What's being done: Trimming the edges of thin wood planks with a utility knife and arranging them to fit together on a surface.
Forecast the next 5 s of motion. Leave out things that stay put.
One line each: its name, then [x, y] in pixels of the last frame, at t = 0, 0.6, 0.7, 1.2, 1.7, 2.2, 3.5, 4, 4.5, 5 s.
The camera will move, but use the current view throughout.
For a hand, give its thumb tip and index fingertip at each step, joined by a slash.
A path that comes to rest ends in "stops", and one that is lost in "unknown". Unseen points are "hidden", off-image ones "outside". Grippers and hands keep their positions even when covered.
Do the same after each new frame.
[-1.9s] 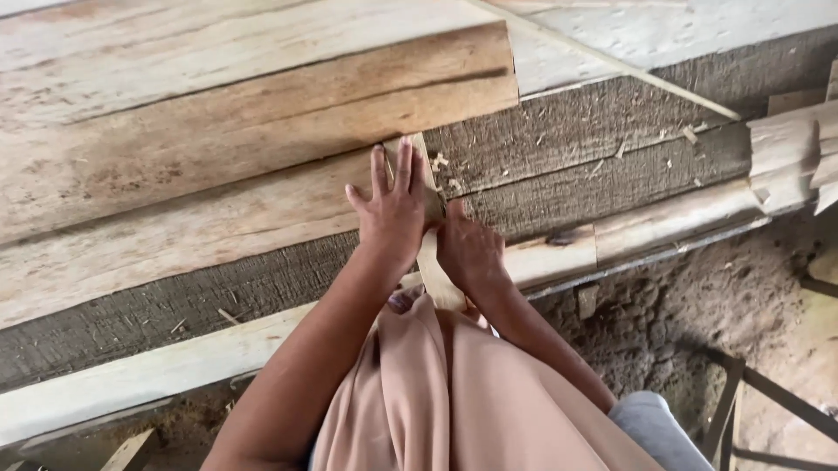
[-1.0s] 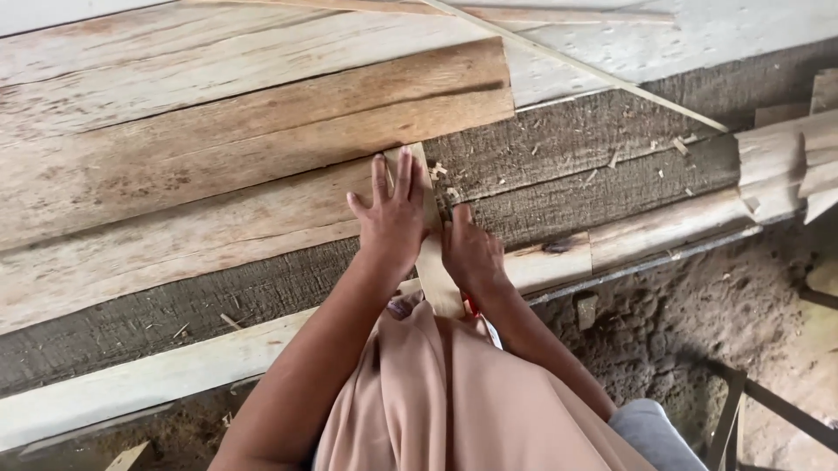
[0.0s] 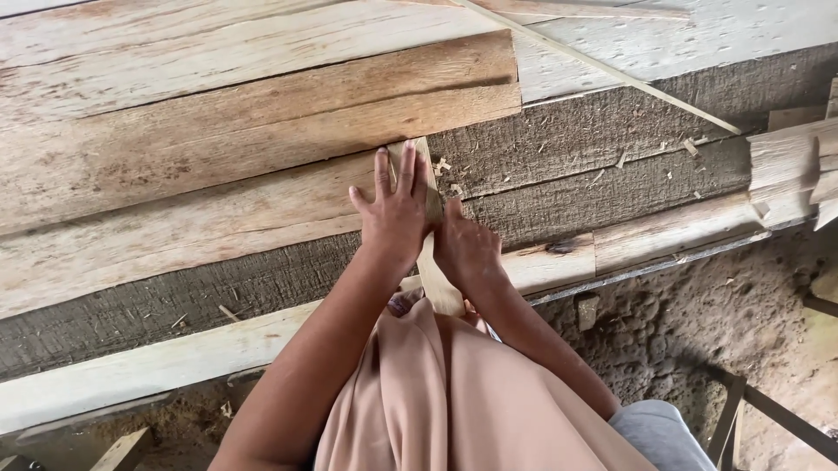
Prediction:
red utility knife: [462, 272] [470, 283] [470, 281] [463, 275] [478, 292] [462, 271] hidden [532, 187] [532, 186] [545, 192]
short pale wooden straightedge: [429, 228] [432, 229] [432, 227] [431, 225] [432, 230] [432, 223] [521, 165] [570, 151] stops
left hand: [394, 230]/[421, 160] [402, 227]/[424, 159] [402, 225]/[423, 157] [389, 223]/[421, 157] [405, 227]/[425, 159] [405, 218]/[424, 152] [394, 222]/[395, 184] [420, 216]/[418, 213] [401, 204]/[414, 201] [401, 199]/[414, 202]
right hand: [441, 229]/[450, 220] [449, 232]/[459, 229] [449, 234]/[457, 229] [450, 239]/[456, 232] [458, 240]/[467, 240] [449, 237]/[455, 232] [507, 203]/[547, 158] [448, 190]/[455, 185] [518, 181]/[521, 162] [535, 175]/[534, 165]

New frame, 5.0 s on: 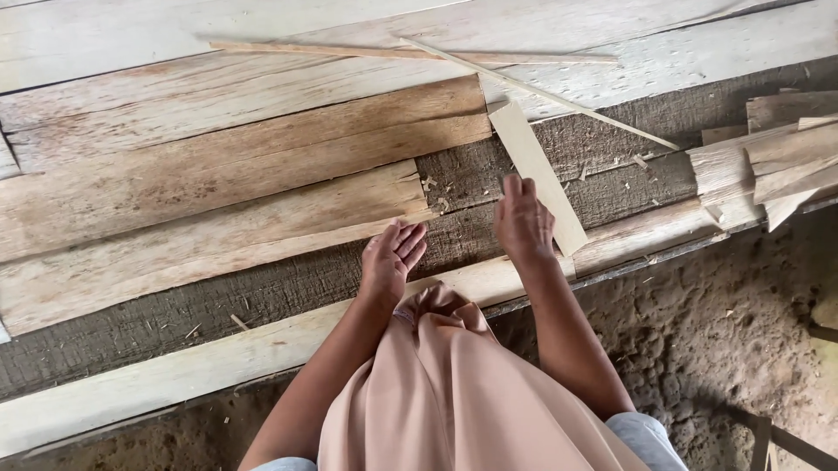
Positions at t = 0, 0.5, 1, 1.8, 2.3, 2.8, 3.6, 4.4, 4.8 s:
red utility knife: [520, 216] [463, 274] [454, 268] [447, 252] [445, 240] [461, 234] [493, 187] [507, 279] [507, 279]
tan veneer plank: [216, 245] [224, 241] [230, 240] [235, 232] [241, 227] [241, 225] [222, 234] [212, 255] [239, 247]
left hand: [393, 219]/[405, 224] [396, 225]/[413, 229] [397, 223]/[403, 233] [396, 221]/[406, 230] [399, 217]/[406, 226] [404, 214]/[416, 225] [390, 216]/[397, 227] [352, 231]/[331, 200] [355, 231]/[326, 205]
right hand: [507, 200]/[505, 191] [454, 237]/[442, 228] [445, 236]/[440, 228] [448, 234]/[439, 228] [447, 231]/[437, 223] [438, 239]/[439, 214] [500, 199]/[501, 194] [499, 176]/[499, 158] [440, 199]/[455, 188]

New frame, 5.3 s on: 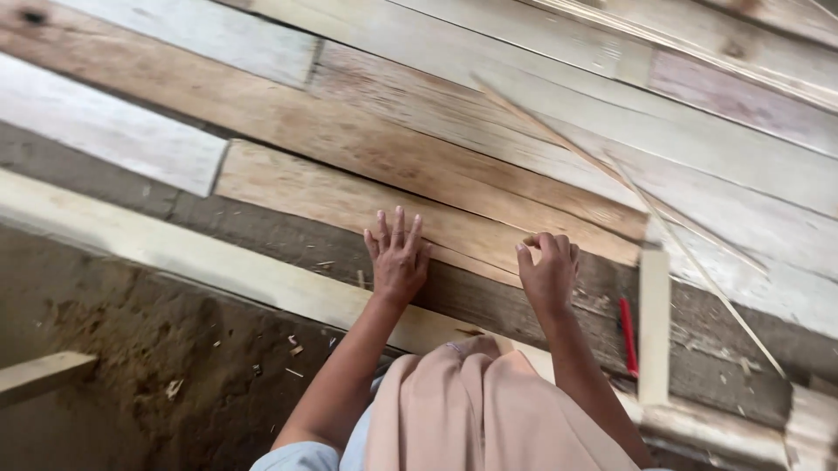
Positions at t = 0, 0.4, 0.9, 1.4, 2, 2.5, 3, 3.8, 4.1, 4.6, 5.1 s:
tan veneer plank: [373, 216] [457, 254] [494, 286] [487, 274] [491, 275] [507, 280] [504, 292] stops
whitish veneer plank: [92, 120] [92, 120] [124, 175] [134, 173] [154, 172] [171, 186] [181, 179] [179, 208] [175, 204] [158, 200] [149, 201]
left hand: [430, 248]/[421, 218] [374, 267]/[380, 235] [347, 255]/[321, 228] [321, 237]/[280, 217] [320, 239]/[281, 215] [323, 241]/[281, 217] [275, 221]/[265, 202] [165, 200]/[155, 167] [171, 201]/[162, 168] stops
right hand: [518, 250]/[529, 246] [408, 265]/[417, 250] [357, 263]/[362, 224] [344, 257]/[359, 226] [349, 248]/[361, 221] [352, 247]/[362, 221] [315, 224]/[317, 196] [191, 242]/[172, 201] [184, 239]/[168, 199] [173, 237]/[163, 197] [170, 240]/[161, 200]

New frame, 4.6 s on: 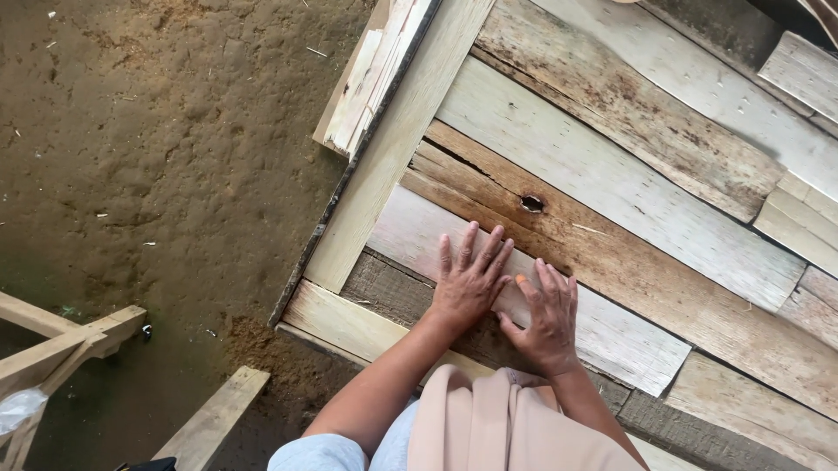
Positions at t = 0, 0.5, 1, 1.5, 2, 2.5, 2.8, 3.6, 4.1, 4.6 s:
tan veneer plank: [773, 421] [773, 421] [773, 421] [773, 421] [773, 421] [773, 421] [773, 421] [773, 421] [796, 434] [793, 433]
whitish veneer plank: [526, 289] [525, 291] [535, 295] [537, 300] [539, 309] [542, 312] [549, 312] [594, 307] [617, 300] [617, 300]
left hand: [510, 277]/[512, 243] [508, 279]/[512, 247] [508, 282]/[513, 248] [506, 285]/[512, 250] [506, 289]/[513, 254] [507, 290]/[516, 253] [515, 290]/[526, 255] [646, 366]/[675, 343] [648, 354]/[669, 325] [665, 381]/[686, 345]
right hand: [499, 312]/[516, 278] [499, 316]/[516, 282] [501, 316]/[520, 283] [501, 321]/[520, 286] [502, 325]/[525, 289] [554, 349]/[587, 328] [560, 347]/[596, 325] [664, 382]/[694, 364] [663, 395]/[687, 360] [663, 392]/[687, 359]

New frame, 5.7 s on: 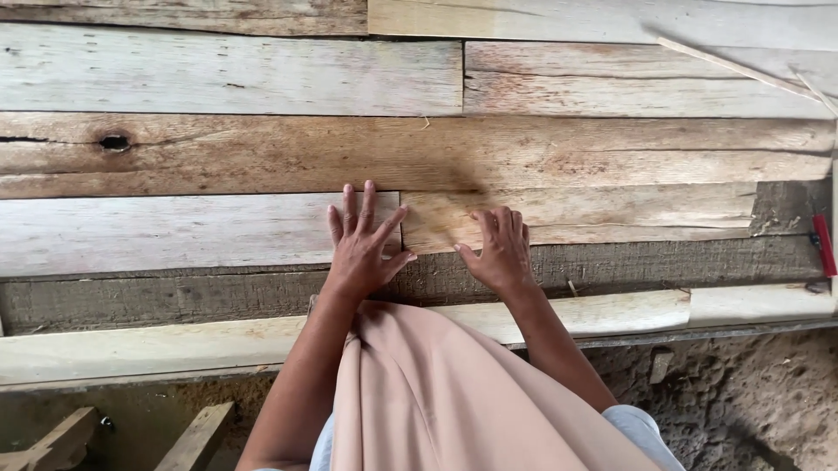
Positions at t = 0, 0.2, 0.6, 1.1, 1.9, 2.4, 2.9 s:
right hand: [463, 248]/[476, 217] [465, 246]/[474, 221] [499, 244]/[505, 226] [496, 248]/[504, 229] [501, 246]/[501, 223] stops

